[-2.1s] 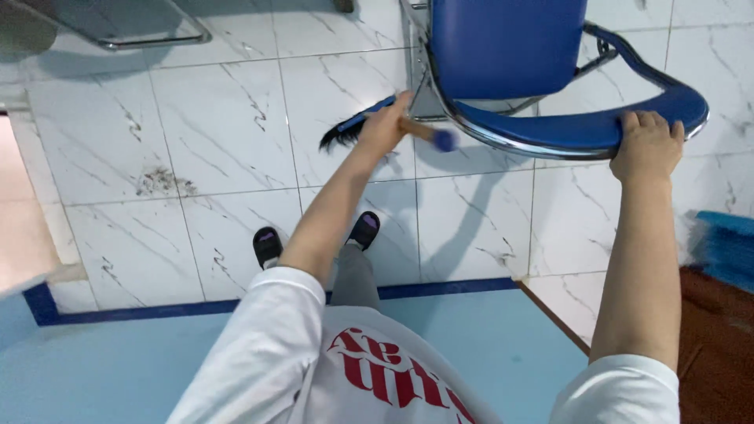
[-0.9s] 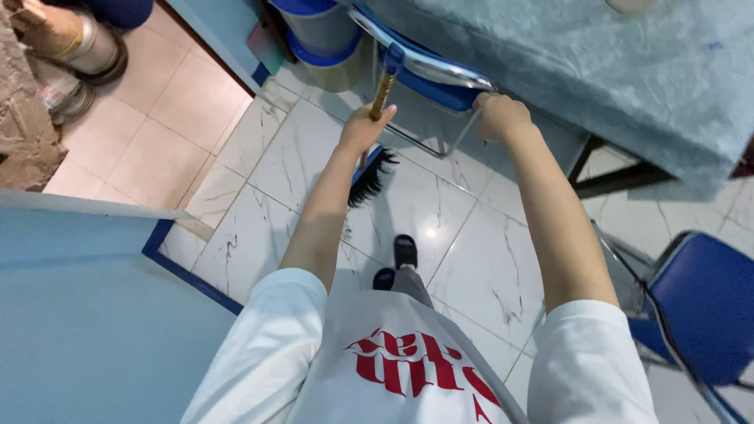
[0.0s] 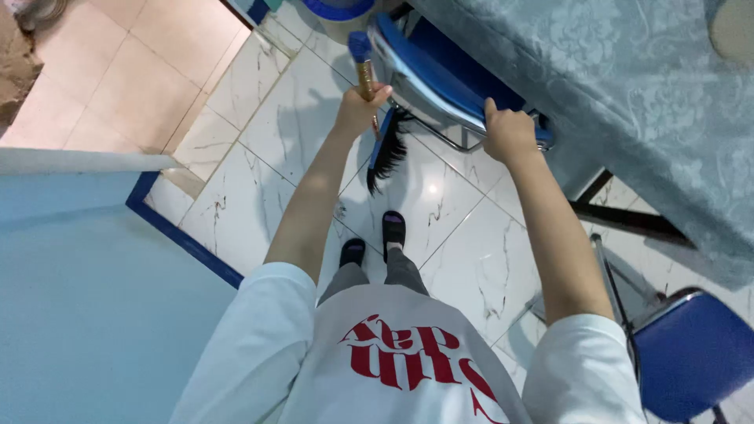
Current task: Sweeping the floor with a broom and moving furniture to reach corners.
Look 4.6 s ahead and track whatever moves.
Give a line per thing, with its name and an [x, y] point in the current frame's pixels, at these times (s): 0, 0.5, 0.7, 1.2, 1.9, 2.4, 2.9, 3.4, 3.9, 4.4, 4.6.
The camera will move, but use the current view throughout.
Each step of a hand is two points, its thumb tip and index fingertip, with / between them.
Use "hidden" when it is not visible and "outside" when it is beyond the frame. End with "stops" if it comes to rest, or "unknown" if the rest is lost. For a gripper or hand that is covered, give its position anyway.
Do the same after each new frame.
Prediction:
broom with black bristles: [375, 121] [369, 194] [369, 228] [385, 304] [484, 383] [490, 410] [467, 342] [489, 325] [426, 245] [528, 327] [524, 295]
blue folding chair with chrome frame: [459, 82] [483, 156] [485, 190] [485, 296] [449, 408] outside stops
left hand: [389, 91]/[386, 91] [390, 179]/[383, 182] [391, 217]/[378, 219] [414, 313]/[397, 303] [493, 403]/[482, 384] outside/[490, 412] [445, 352]/[465, 352] [359, 246]/[360, 240] [383, 238]/[384, 235] [384, 231]/[386, 230] [379, 231]/[382, 231]
right hand: [494, 136]/[491, 106] [511, 273]/[513, 241] [489, 330]/[494, 307] outside outside outside [451, 378]/[444, 371] [455, 337]/[455, 340] [411, 286]/[414, 281] [512, 359]/[513, 367] [509, 317]/[514, 329]

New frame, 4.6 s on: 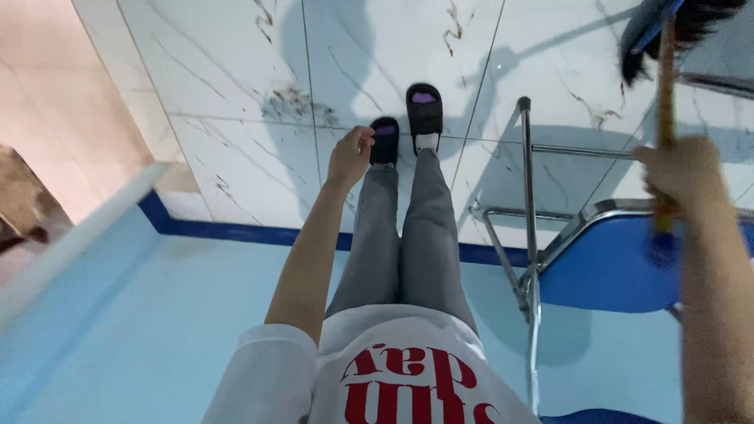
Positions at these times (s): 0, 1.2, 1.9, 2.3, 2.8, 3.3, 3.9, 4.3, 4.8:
broom with black bristles: [667, 100] [579, 27] [675, 0] outside outside outside outside outside outside
left hand: [368, 140]/[372, 134] [349, 98]/[353, 91] [345, 75]/[350, 68] [345, 72]/[350, 65] [334, 69]/[337, 62] [320, 95]/[322, 87] [289, 95]/[291, 85] [288, 111]/[289, 101] [277, 110]/[277, 100]
right hand: [643, 154]/[658, 169] outside [654, 17]/[653, 50] outside [544, 49]/[551, 17] outside [456, 81]/[449, 26] outside [446, 15]/outside

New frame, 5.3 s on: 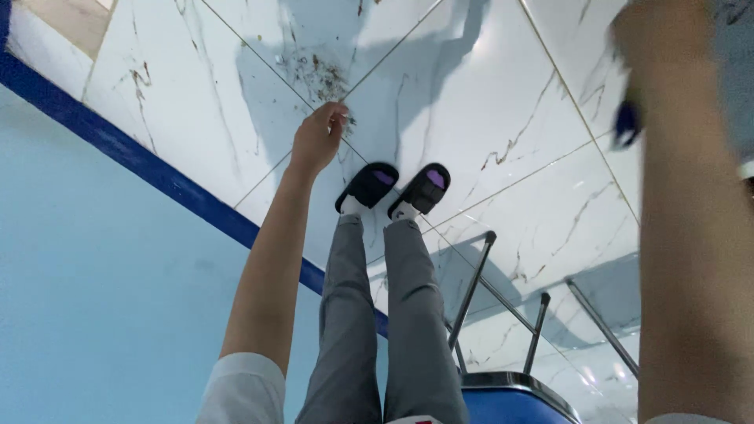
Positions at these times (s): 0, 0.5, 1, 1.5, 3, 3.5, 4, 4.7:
broom with black bristles: [630, 112] [484, 189] [743, 283] [581, 172] [390, 158] [664, 336] [536, 264] [601, 309]
left hand: [338, 122]/[344, 113] [363, 162]/[373, 154] [382, 182]/[387, 173] [390, 194]/[393, 183] [361, 220]/[367, 206] [385, 225]/[390, 211] [388, 226]/[391, 214] [367, 236]/[370, 221]
right hand: [616, 61]/outside [521, 322]/[536, 269] [661, 387]/[672, 394] [530, 248]/[575, 222] [386, 261]/[402, 243] outside [480, 364]/[501, 332] outside

